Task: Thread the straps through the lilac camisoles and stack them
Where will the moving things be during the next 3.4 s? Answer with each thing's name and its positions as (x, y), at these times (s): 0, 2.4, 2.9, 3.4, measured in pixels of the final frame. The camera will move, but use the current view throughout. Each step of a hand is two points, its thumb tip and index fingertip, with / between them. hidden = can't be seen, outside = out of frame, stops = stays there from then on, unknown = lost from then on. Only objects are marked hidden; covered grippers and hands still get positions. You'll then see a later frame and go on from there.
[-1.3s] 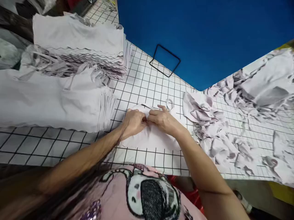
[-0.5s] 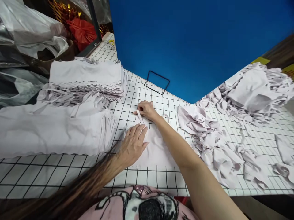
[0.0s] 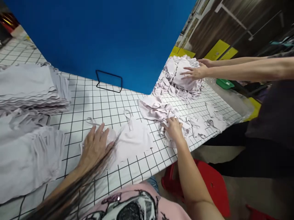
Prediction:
lilac camisole: (172, 133) (135, 143) (136, 152) (122, 125)
left hand: (112, 142)/(109, 130) (121, 143)/(133, 131) (119, 128)/(130, 129) (109, 99)/(121, 103)
right hand: (162, 122)/(164, 120) (150, 118)/(143, 121) (135, 120)/(129, 119) (150, 105)/(139, 113)

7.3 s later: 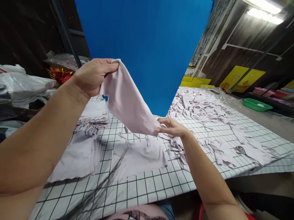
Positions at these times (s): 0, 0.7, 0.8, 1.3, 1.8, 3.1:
lilac camisole: (129, 104) (137, 143) (138, 143) (139, 143) (138, 144) (151, 116)
left hand: (117, 67)/(121, 72) (120, 119)/(120, 117) (120, 127)/(119, 125) (120, 149)/(119, 147) (116, 142)/(113, 142) (130, 119)/(132, 119)
right hand: (157, 131)/(157, 132) (164, 124)/(167, 124) (161, 132)/(164, 133) (155, 157)/(156, 159) (155, 158)/(156, 161) (173, 83)/(176, 89)

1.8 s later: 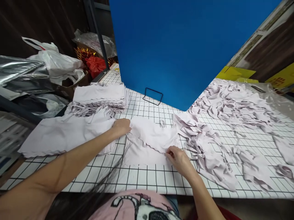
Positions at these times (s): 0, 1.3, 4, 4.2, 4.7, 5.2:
lilac camisole: (153, 134) (177, 109) (153, 128) (156, 120) (160, 113) (157, 125)
left hand: (131, 129)/(127, 128) (150, 108)/(153, 109) (130, 136)/(129, 131) (135, 134)/(144, 118) (165, 115)/(163, 108) (156, 119)/(150, 123)
right hand: (168, 153)/(169, 156) (226, 65)/(225, 75) (170, 138)/(173, 143) (178, 131)/(175, 123) (185, 127)/(170, 116) (178, 131)/(171, 128)

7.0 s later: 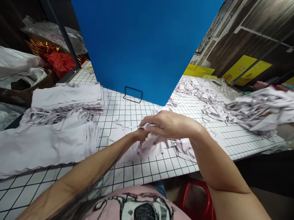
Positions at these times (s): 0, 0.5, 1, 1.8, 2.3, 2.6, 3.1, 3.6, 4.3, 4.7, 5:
lilac camisole: (154, 139) (144, 125) (156, 124) (167, 114) (178, 116) (171, 119) (146, 99) (140, 97) (137, 143) (137, 142) (133, 141)
right hand: (147, 128)/(141, 128) (159, 144)/(153, 142) (166, 104)/(164, 106) (183, 78)/(177, 87) (190, 77)/(184, 86) (196, 90)/(192, 93) (183, 93)/(184, 94) (174, 104)/(175, 105) (161, 153)/(158, 145) (159, 148)/(158, 138) (146, 115)/(148, 115)

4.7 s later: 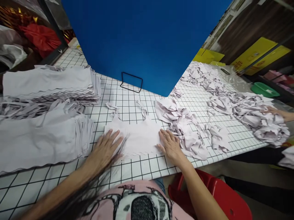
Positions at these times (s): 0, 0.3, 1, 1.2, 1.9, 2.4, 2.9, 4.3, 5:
left hand: (121, 153)/(125, 138) (153, 138)/(152, 128) (153, 135)/(155, 124) (152, 135)/(153, 126) (154, 136)/(155, 124) (154, 135)/(156, 122) (149, 133)/(148, 128) (151, 131)/(147, 130) (151, 129)/(149, 131)
right hand: (159, 144)/(159, 133) (146, 108)/(149, 107) (158, 114)/(157, 119) (149, 118)/(154, 121) (155, 140)/(160, 145) (168, 124)/(164, 124) (154, 123)/(156, 126) (152, 126)/(152, 127) (151, 127)/(151, 129)

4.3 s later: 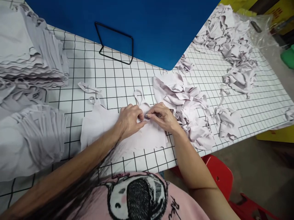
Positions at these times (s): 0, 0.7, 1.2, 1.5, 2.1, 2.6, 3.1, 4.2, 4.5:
left hand: (146, 122)/(142, 121) (147, 120)/(144, 122) (147, 120)/(144, 122) (146, 120)/(143, 122) (147, 119)/(144, 121) (147, 118)/(143, 122) (147, 119)/(145, 120) (138, 123)/(140, 107) (112, 123)/(113, 111)
right hand: (148, 116)/(148, 117) (147, 118)/(146, 119) (147, 119)/(147, 120) (146, 118)/(147, 119) (147, 118)/(147, 119) (149, 117)/(152, 121) (149, 94)/(150, 95) (152, 121)/(153, 110) (109, 101)/(115, 104)

